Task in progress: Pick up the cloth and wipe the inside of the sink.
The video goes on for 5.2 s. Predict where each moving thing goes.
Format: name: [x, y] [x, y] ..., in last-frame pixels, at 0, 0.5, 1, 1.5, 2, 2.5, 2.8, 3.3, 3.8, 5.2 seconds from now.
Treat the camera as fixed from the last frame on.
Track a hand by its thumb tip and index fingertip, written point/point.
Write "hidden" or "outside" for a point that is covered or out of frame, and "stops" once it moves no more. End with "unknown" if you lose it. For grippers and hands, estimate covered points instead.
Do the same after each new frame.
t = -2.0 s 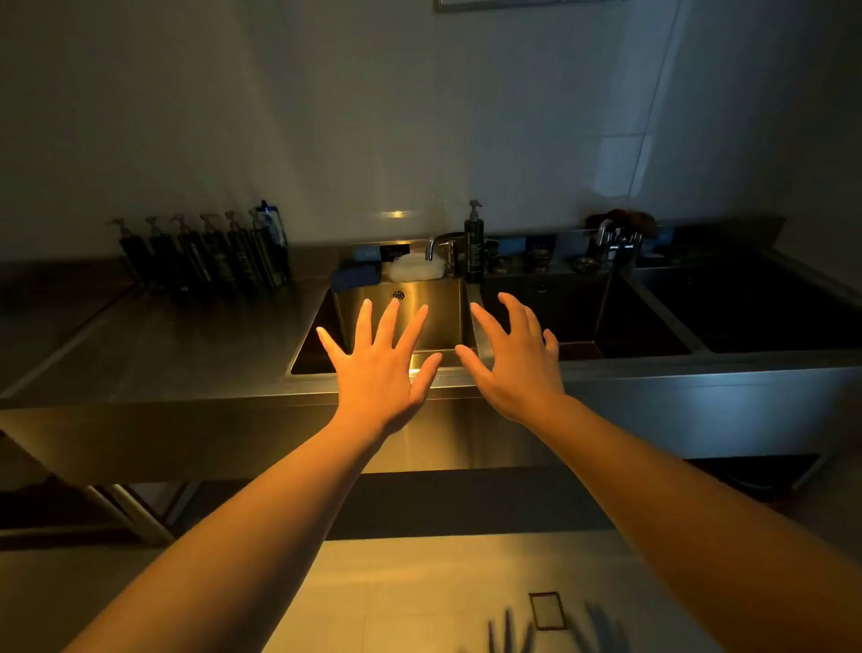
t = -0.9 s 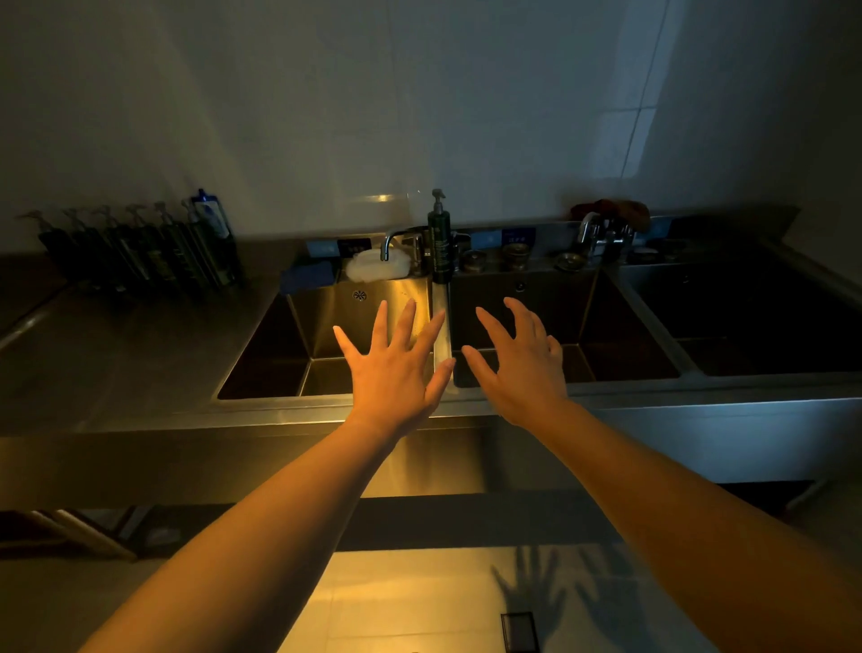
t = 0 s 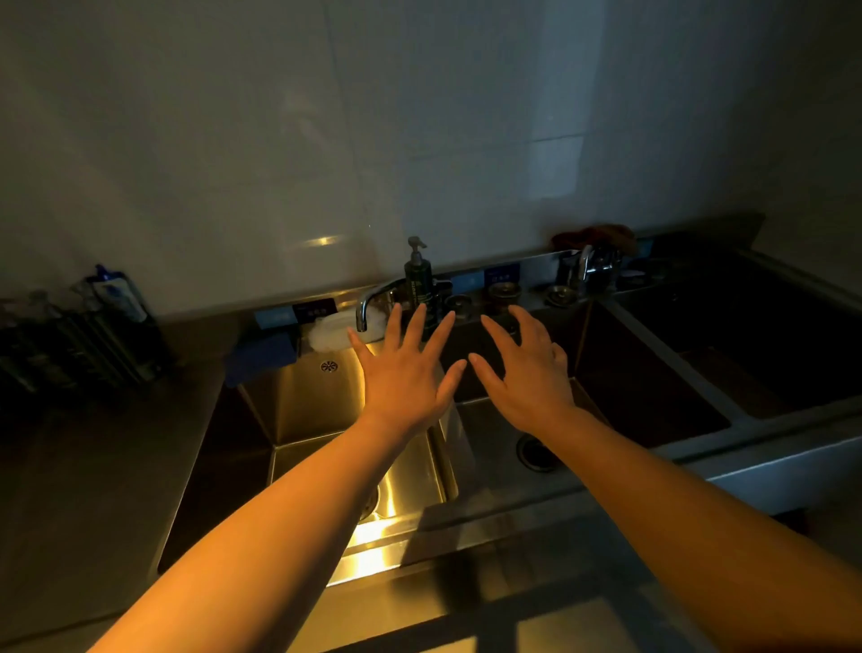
left hand: [462, 357]/[447, 307] [501, 325]/[485, 284] [552, 291]/[529, 258] [542, 286]/[521, 258] [540, 278]/[528, 251] [587, 276]/[575, 247] [620, 264]/[606, 240] [630, 256]/[618, 237] [610, 253]/[613, 230] [597, 253]/[606, 231]
right hand: [474, 354]/[488, 314] [511, 324]/[520, 290] [554, 294]/[557, 264] [550, 286]/[549, 263] [551, 284]/[558, 263] [591, 276]/[596, 258] [618, 267]/[622, 246] [634, 257]/[637, 235] [626, 258]/[621, 248] [634, 239]/[624, 232]

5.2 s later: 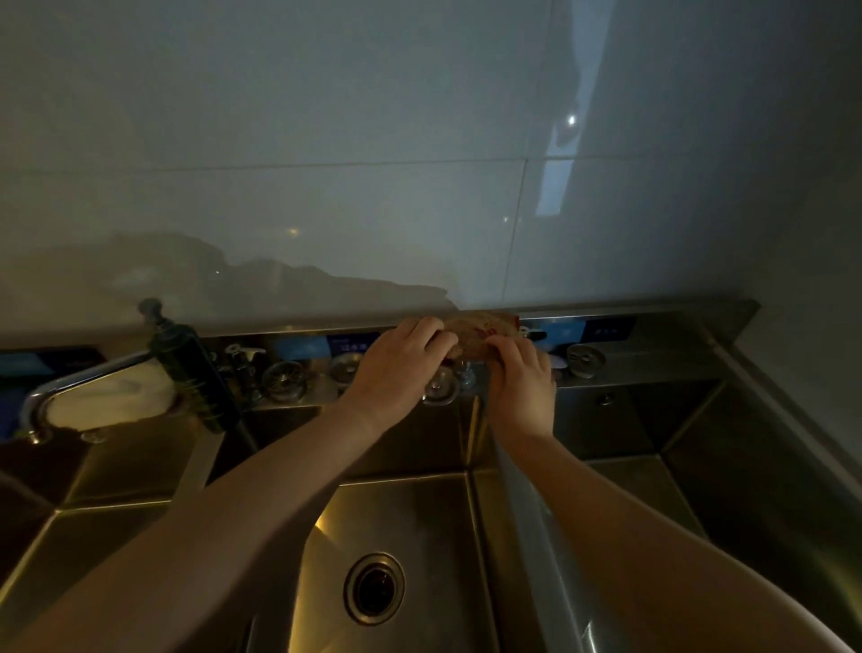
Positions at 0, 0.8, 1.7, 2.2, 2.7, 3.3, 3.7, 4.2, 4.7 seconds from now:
red and brown cloth: [474, 334] [284, 541] [25, 632] [10, 562] outside [0, 627] [50, 597] [88, 637] [108, 634]
left hand: [423, 378]/[444, 343] [179, 501]/[222, 442] outside outside outside outside outside/[4, 573] outside/[54, 623] outside/[58, 623]
right hand: [493, 362]/[488, 342] [283, 485]/[289, 463] outside outside outside outside/[8, 594] [24, 603]/[45, 571] [92, 646]/[88, 637] outside/[77, 631]

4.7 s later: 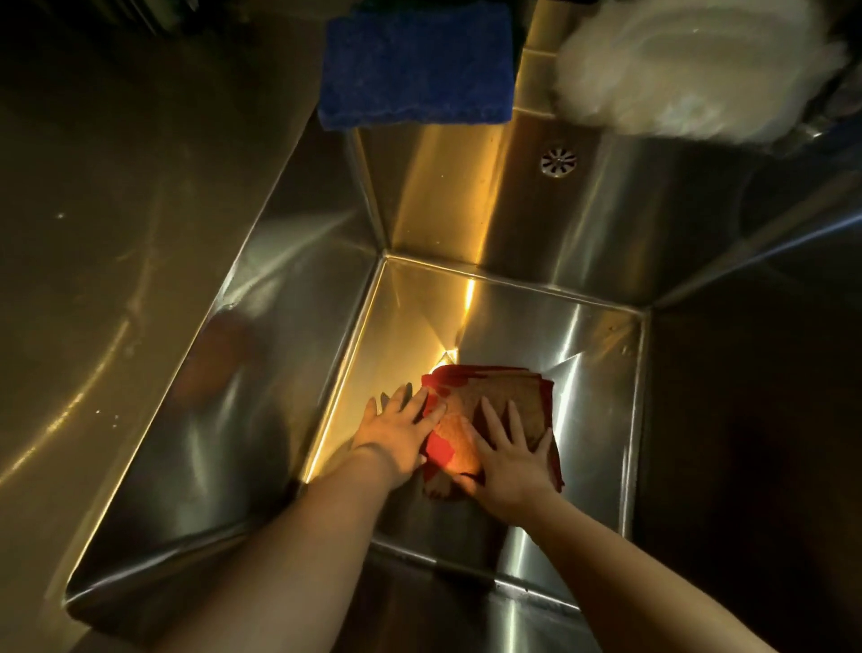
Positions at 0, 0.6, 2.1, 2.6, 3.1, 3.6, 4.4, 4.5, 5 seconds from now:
red and brown cloth: [488, 425] [482, 382] [467, 351] [409, 321] [411, 314] [408, 315] [414, 328] [415, 326] [444, 350]
left hand: [421, 454]/[445, 399] [441, 404]/[436, 349] [506, 379]/[492, 325] [439, 343]/[438, 293] [457, 318]/[442, 279] [443, 335]/[445, 290] [455, 320]/[441, 289] [458, 318]/[442, 285] [487, 368]/[487, 330]
right hand: [452, 475]/[462, 413] [454, 408]/[453, 360] [519, 368]/[525, 327] [465, 334]/[474, 296] [481, 345]/[494, 308] [485, 350]/[496, 312] [500, 366]/[505, 332] [503, 368]/[508, 333] [542, 408]/[546, 370]

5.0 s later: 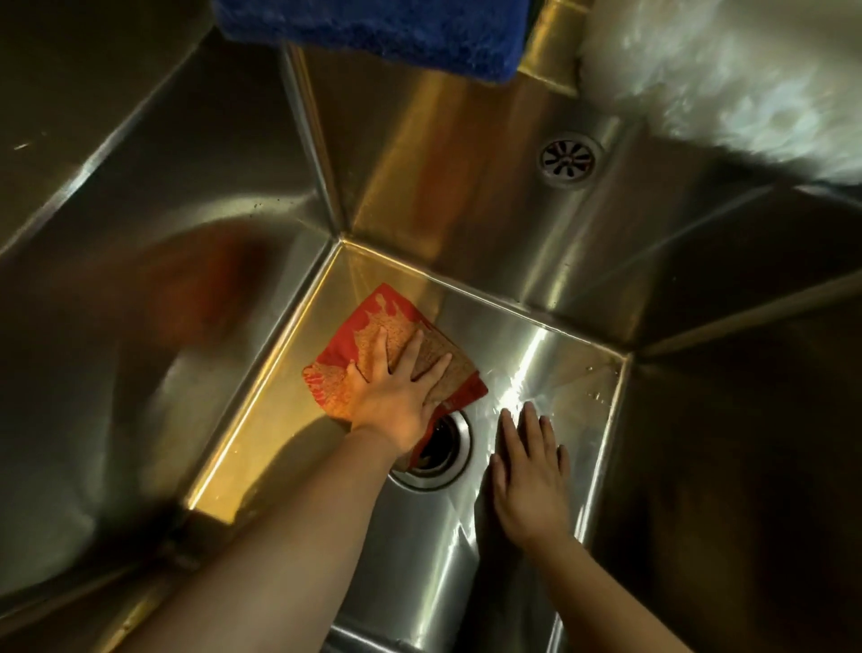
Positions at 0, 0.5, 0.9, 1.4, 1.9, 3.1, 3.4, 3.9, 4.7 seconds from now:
red and brown cloth: [393, 366] [453, 362] [455, 367] [463, 359] [502, 357] [549, 358] [552, 376] [555, 395] [557, 416]
left hand: [441, 395]/[448, 349] [506, 400]/[512, 353] [413, 374]/[417, 326] [408, 373]/[419, 325] [438, 380]/[449, 324] [439, 377]/[451, 339] [440, 387]/[448, 345] [454, 391]/[451, 346] [412, 420]/[427, 372]
right hand: [496, 451]/[508, 406] [529, 442]/[551, 405] [455, 374]/[476, 332] [413, 375]/[426, 330] [467, 379]/[470, 332] [521, 403]/[512, 352] [517, 401]/[525, 363] [505, 396]/[522, 362] [516, 428]/[520, 392]

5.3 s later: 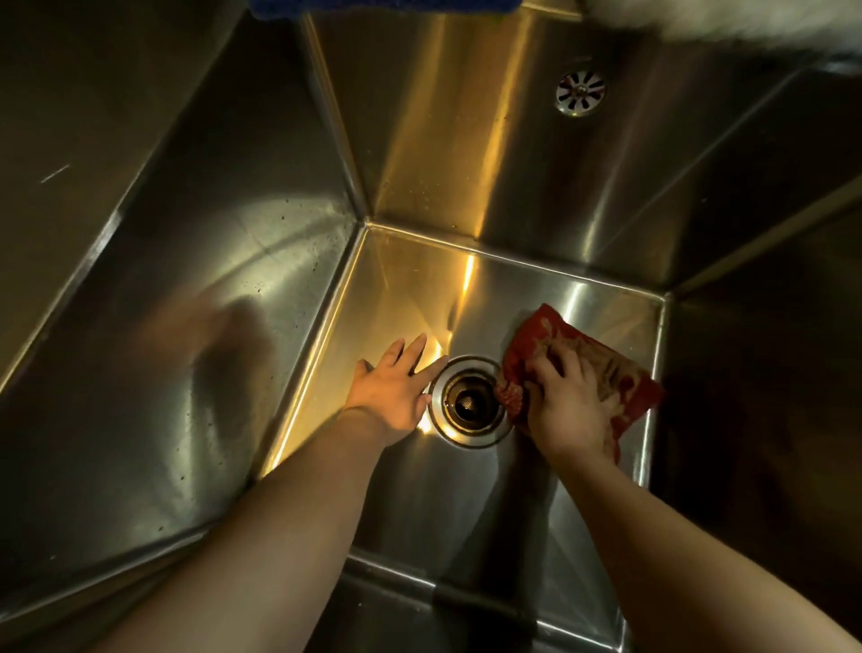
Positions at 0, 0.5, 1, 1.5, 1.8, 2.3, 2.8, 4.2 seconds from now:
red and brown cloth: [576, 380] [472, 352] [479, 361] [468, 354] [451, 337] [406, 340] [382, 329] [360, 421]
left hand: [430, 390]/[446, 351] [407, 349]/[411, 302] [521, 382]/[509, 324] [490, 396]/[507, 336] [467, 369]/[496, 321] [448, 350]/[440, 324] [417, 346]/[422, 301] [366, 471]/[404, 416]
right hand: [531, 382]/[524, 361] [457, 348]/[456, 329] [547, 380]/[565, 340] [543, 380]/[564, 341] [542, 379]/[561, 342] [537, 370]/[559, 337] [513, 377]/[528, 342] [502, 408]/[517, 368]

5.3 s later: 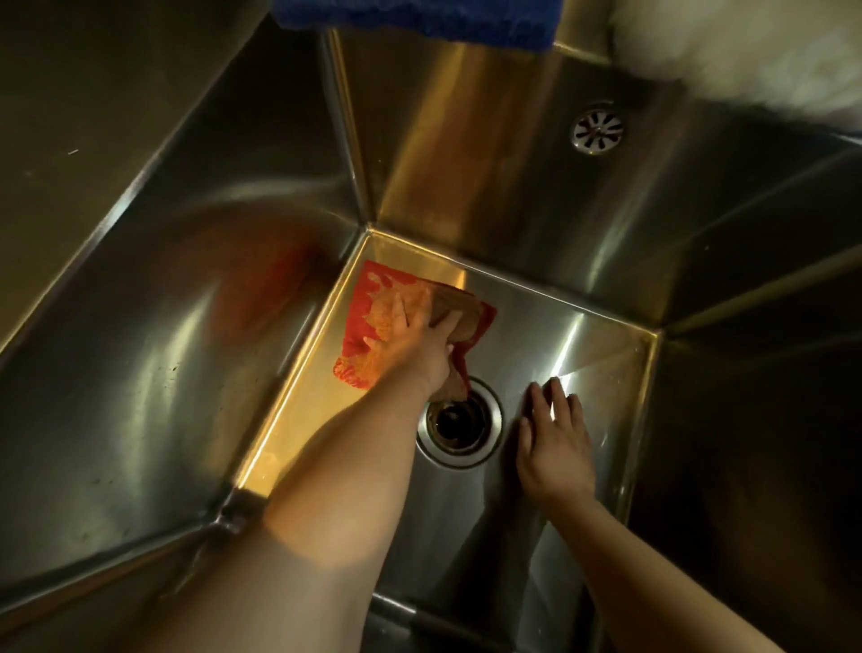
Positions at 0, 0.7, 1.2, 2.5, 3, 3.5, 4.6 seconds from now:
red and brown cloth: [411, 327] [456, 359] [470, 358] [583, 391] [567, 402] [525, 438] [478, 545]
left hand: [448, 342]/[460, 307] [398, 376]/[397, 324] [421, 376]/[414, 326] [470, 402]/[459, 359] [458, 419]/[449, 376] [443, 424]/[438, 378] [415, 453]/[409, 402]
right hand: [522, 417]/[535, 381] [427, 380]/[442, 331] [436, 384]/[430, 343] [548, 414]/[560, 365] [527, 417]/[544, 372] [493, 458]/[498, 409] [459, 592]/[444, 541]

